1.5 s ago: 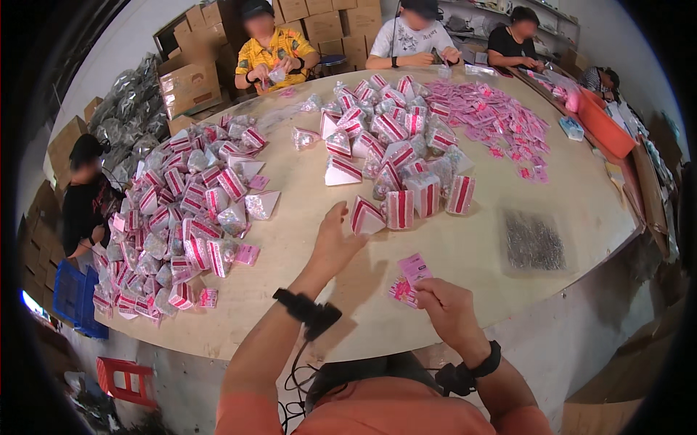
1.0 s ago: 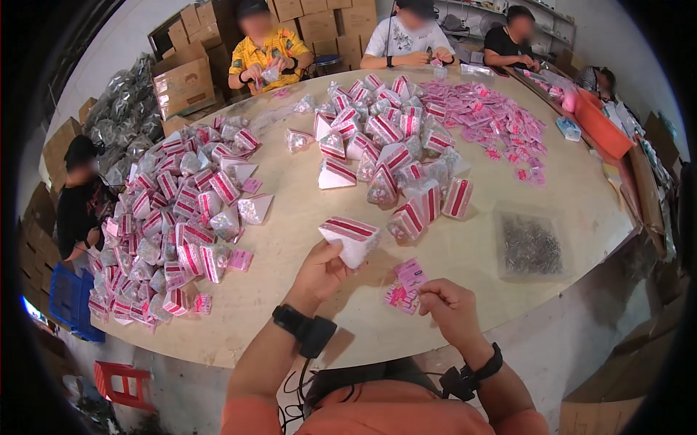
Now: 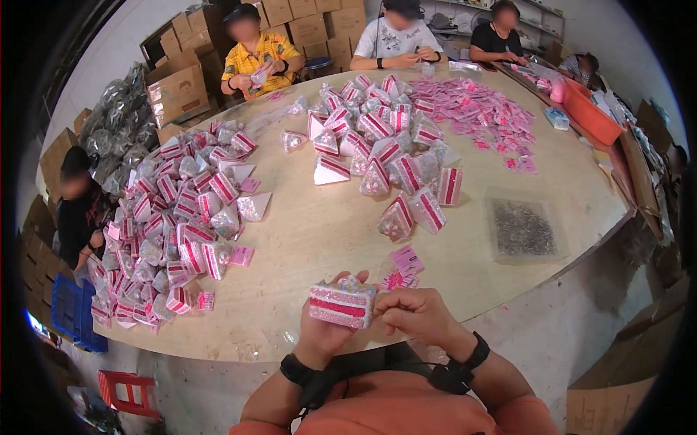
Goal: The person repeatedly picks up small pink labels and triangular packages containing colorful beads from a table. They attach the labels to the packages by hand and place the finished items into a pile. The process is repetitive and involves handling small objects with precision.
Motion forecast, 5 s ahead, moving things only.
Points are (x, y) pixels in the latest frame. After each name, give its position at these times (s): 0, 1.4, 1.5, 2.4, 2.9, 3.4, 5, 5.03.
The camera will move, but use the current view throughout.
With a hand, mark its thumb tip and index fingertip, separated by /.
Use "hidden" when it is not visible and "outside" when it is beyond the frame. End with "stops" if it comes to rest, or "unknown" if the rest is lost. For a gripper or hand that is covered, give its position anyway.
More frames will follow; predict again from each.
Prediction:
triangular cake-slice bead package: (342, 303) (319, 277) (321, 277) stops
left hand: (310, 277)/(347, 267) (346, 301)/(295, 250) (348, 301)/(297, 251) (349, 301)/(299, 256) (351, 300)/(302, 258) (352, 299)/(305, 259) (335, 293)/(305, 263) (335, 293)/(305, 263)
right hand: (384, 315)/(375, 311) (358, 301)/(353, 295) (357, 300)/(352, 294) (361, 298)/(354, 292) stops

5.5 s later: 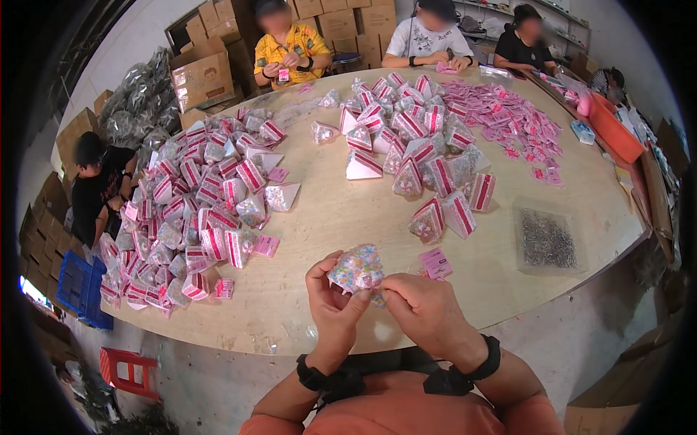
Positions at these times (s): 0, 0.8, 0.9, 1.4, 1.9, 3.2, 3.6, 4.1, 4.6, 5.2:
triangular cake-slice bead package: (357, 270) (356, 270) (356, 270) (355, 272) (346, 275) stops
left hand: (371, 291)/(333, 259) (374, 295)/(331, 262) (374, 296)/(331, 262) (366, 291)/(335, 260) (353, 291)/(332, 255) stops
right hand: (390, 294)/(384, 285) (391, 295)/(385, 287) (391, 294)/(385, 286) (386, 293)/(381, 285) (371, 302)/(365, 297) (368, 301)/(362, 291) (367, 299)/(365, 291) (370, 299)/(368, 291) (371, 298)/(369, 290) (374, 294)/(373, 290)

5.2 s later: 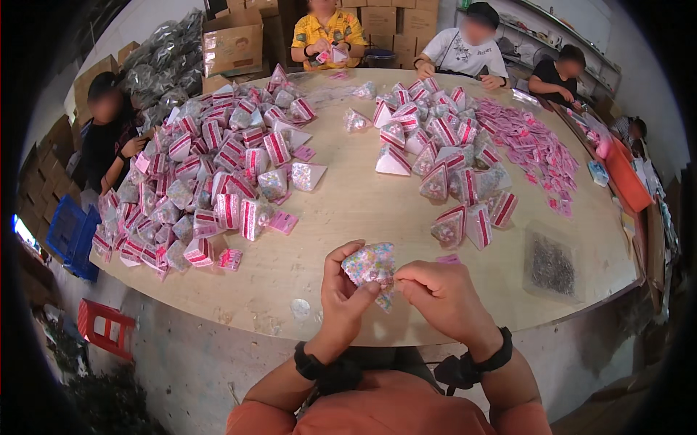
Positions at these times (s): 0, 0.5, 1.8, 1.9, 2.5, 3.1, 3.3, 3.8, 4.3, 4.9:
triangular cake-slice bead package: (369, 266) (369, 266) (370, 267) (369, 267) (375, 264) (375, 264) (373, 264) (363, 262) (365, 261) (357, 250)
left hand: (379, 284)/(357, 244) (378, 285)/(355, 244) (370, 292)/(369, 240) (371, 291)/(370, 239) (377, 287)/(369, 237) (381, 290)/(368, 238) (377, 290)/(364, 236) (376, 279)/(351, 241) (349, 269)/(346, 244) (354, 266)/(332, 240)
right hand: (402, 287)/(401, 283) (398, 291)/(398, 285) (387, 270)/(379, 266) (387, 270)/(379, 266) (390, 255)/(381, 250) (390, 252)/(381, 248) (387, 248)/(378, 244) (378, 235)/(368, 236) (381, 239)/(374, 236) (387, 280)/(382, 266)

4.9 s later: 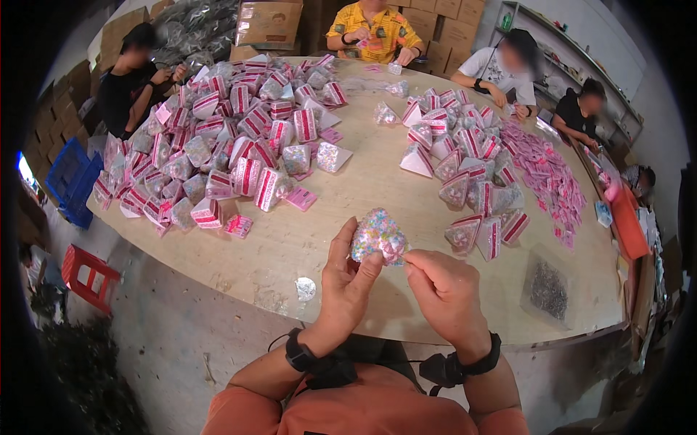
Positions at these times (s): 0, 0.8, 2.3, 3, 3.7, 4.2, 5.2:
triangular cake-slice bead package: (378, 238) (377, 238) (385, 239) (275, 133) hidden hidden hidden
small pink label: hidden hidden (417, 293) (279, 154) hidden hidden hidden
small pink label: hidden hidden hidden (447, 291) (445, 287) (436, 265) (445, 277)
left hand: (377, 252)/(354, 224) (384, 259)/(351, 220) (389, 264)/(363, 222) (339, 215)/(336, 188) (431, 274)/(426, 270) (432, 247)/(428, 251) (427, 270)/(443, 252)
right hand: (410, 270)/(408, 255) (411, 266)/(410, 254) (409, 254)/(412, 248) (543, 285)/(543, 280) (544, 281)/(545, 281) (559, 267)/(557, 269) (465, 269)/(464, 268)

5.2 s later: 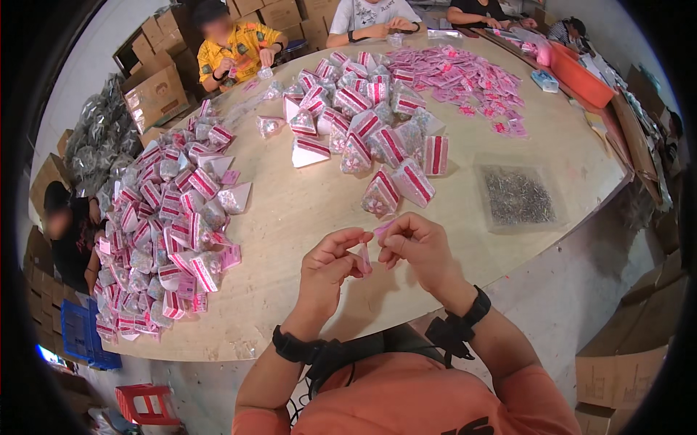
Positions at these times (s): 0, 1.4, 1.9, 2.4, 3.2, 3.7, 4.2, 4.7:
small pink label: (363, 261) (376, 291) (373, 296) (368, 263) (376, 279) (381, 289) (395, 312) hidden
small metal pin: (376, 232) (368, 259) (371, 253) (374, 247) (358, 261) (357, 266) (356, 270) (355, 275)
left hand: (351, 259)/(359, 232) (361, 260)/(363, 266) (358, 268)/(366, 266) (352, 268)/(361, 245) (353, 270)/(352, 267) (356, 269)/(350, 269) (354, 295)/(352, 275) (351, 281)/(347, 284)
right hand: (388, 238)/(389, 236) (375, 261)/(375, 254) (369, 267)/(367, 260) (385, 257)/(382, 253) (368, 260)/(364, 258) (366, 257)/(360, 262) (365, 280)/(364, 288) (359, 286)/(359, 274)

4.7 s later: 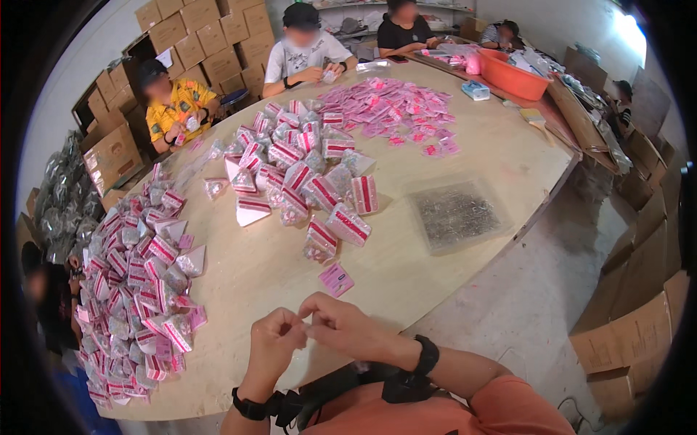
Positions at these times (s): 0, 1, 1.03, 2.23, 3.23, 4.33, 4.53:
triangular cake-slice bead package: (320, 241) (320, 241) (323, 244) (289, 290) (296, 299) stops
left hand: (304, 326)/(302, 330) (308, 243)/(321, 213) (309, 243)/(324, 214) (294, 312)/(287, 290) (315, 325)/(293, 298) (326, 319)/(288, 303) (326, 319)/(286, 305)
right hand: (310, 330)/(308, 320) (374, 300)/(370, 300) (374, 300)/(370, 300) (360, 306)/(354, 304) (320, 317)/(317, 310) (332, 309)/(334, 311) (332, 305)/(330, 302)

